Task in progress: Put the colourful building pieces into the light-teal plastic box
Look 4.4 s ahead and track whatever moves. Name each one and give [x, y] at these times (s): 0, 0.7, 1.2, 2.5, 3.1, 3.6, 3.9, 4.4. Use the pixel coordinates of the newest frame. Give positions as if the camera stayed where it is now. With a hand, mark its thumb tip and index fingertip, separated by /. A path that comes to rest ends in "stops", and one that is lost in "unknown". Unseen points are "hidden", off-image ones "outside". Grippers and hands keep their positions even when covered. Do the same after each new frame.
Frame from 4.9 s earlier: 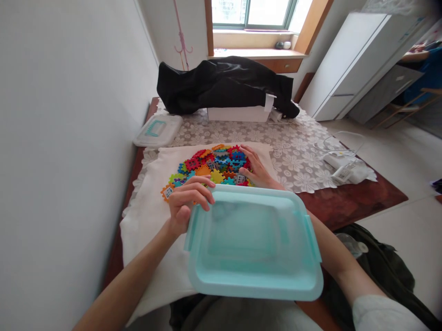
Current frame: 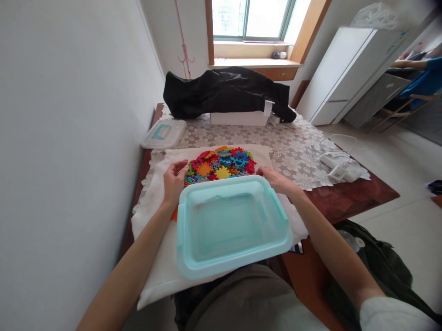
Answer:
bunch of grey, yellow, green and red pieces: hidden [250, 161] [249, 176] [246, 215] stops
bunch of purple and blue pieces: hidden hidden hidden hidden [243, 160] [252, 153] [256, 187] [236, 222]
left hand: [188, 166]/[186, 164] [195, 169]/[194, 167] [197, 172]/[196, 168] [195, 169]/[195, 166] stops
right hand: [256, 184]/[257, 181] [248, 160]/[249, 155] [257, 183]/[251, 173] [241, 160]/[241, 154] [240, 162]/[242, 161] [259, 154]/[255, 155] [271, 186]/[261, 186] [252, 152]/[248, 153]

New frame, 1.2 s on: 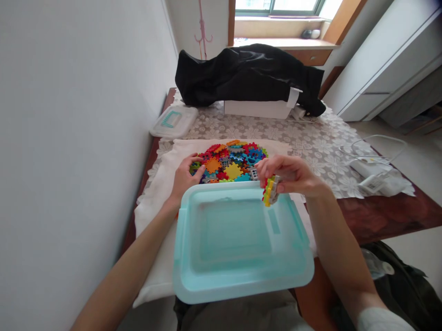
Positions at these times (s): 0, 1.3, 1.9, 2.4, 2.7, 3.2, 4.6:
bunch of grey, yellow, green and red pieces: [270, 189] [262, 244] stops
bunch of purple and blue pieces: hidden hidden [257, 158] [270, 152] [272, 197] [244, 235] [244, 235]
right hand: [276, 193]/[269, 179] [254, 157]/[255, 150] [253, 159]/[256, 159] [279, 154]/[273, 155] [293, 198]/[279, 195] [270, 150]/[264, 151] [267, 163]/[267, 161]

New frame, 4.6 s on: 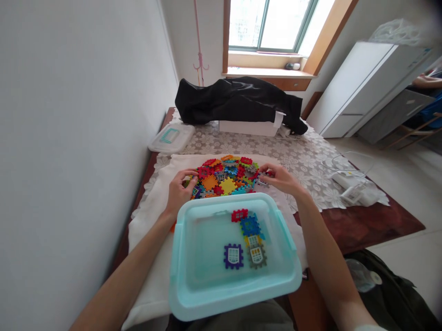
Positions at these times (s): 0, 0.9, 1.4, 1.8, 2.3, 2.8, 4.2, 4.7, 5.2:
bunch of red, purple and grey pieces: [261, 177] [250, 225] [223, 244] stops
pair of red and teal-blue pieces: hidden hidden hidden hidden [198, 171] [199, 171] [207, 242] stops
left hand: [197, 177]/[198, 176] [196, 178]/[197, 175] [200, 180]/[200, 175] [198, 180]/[195, 172] [207, 176]/[202, 172] [204, 170]/[200, 171] [207, 179]/[206, 174] [205, 176]/[204, 174] [201, 170]/[195, 165]
right hand: [258, 177]/[259, 175] [278, 184]/[264, 180] [254, 170]/[254, 162] [252, 167]/[251, 172] [250, 160]/[248, 168] [250, 162]/[250, 173] [239, 168]/[237, 166] [246, 164]/[243, 166] [242, 169]/[243, 167]

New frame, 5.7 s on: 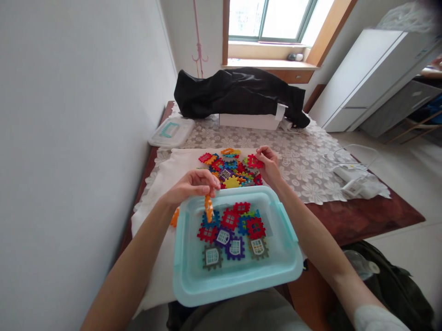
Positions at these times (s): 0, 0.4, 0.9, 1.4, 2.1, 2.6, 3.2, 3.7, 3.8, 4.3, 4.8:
orange piece with white window: [209, 208] [209, 222] stops
red square piece: [255, 162] [252, 177] [259, 241] stops
solid orange square piece: [210, 179] [210, 179] [209, 176] [208, 174] [184, 162] [209, 207] [220, 224] stops
blue square window piece: hidden hidden hidden hidden hidden [241, 171] [250, 171] [237, 236] stops
left hand: [211, 191]/[211, 190] [209, 166]/[209, 161] [209, 173]/[209, 169] [219, 178]/[213, 172] [170, 155]/[192, 156] [191, 210]/[218, 197] [217, 177]/[211, 165] [210, 174]/[209, 174] [209, 173]/[208, 174] stops
right hand: [255, 156]/[259, 154] [256, 169]/[256, 161] [237, 162]/[238, 160] [234, 170]/[235, 163] [237, 169]/[234, 167] [238, 170]/[237, 166] [254, 169]/[251, 162] [232, 169]/[230, 162] [232, 172]/[229, 164] stops

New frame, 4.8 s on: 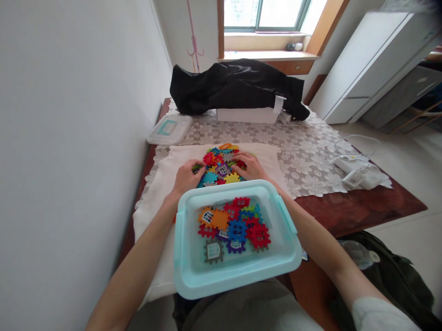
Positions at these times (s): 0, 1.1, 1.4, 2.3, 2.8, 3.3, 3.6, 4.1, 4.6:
solid grey square piece: [229, 157] [229, 157] [229, 157] [229, 157] [230, 162] [232, 159] [244, 149] [244, 216] [244, 216]
right hand: [232, 167]/[230, 162] [232, 168]/[229, 158] [231, 169]/[230, 157] [231, 170]/[228, 158] [232, 168]/[231, 162] [234, 164]/[234, 157] [253, 154]/[246, 149] [251, 151]/[240, 151] [231, 170]/[229, 164]

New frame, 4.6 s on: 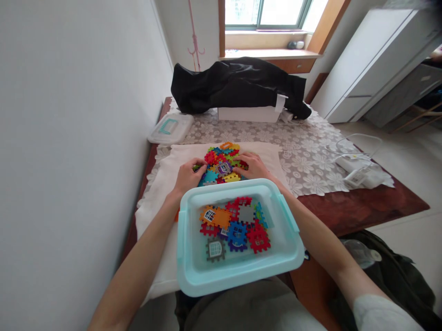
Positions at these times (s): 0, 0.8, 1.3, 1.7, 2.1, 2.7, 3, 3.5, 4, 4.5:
pair of orange and lime-green pieces: hidden hidden [245, 158] [246, 158] [249, 152] [246, 217] stops
right hand: [233, 169]/[230, 162] [236, 166]/[233, 165] [244, 152]/[245, 153] [246, 148]/[247, 152] [252, 145]/[251, 151] [251, 151]/[240, 160] [232, 169]/[231, 160] [234, 165]/[233, 160] [235, 168]/[232, 165] [239, 157]/[239, 158]

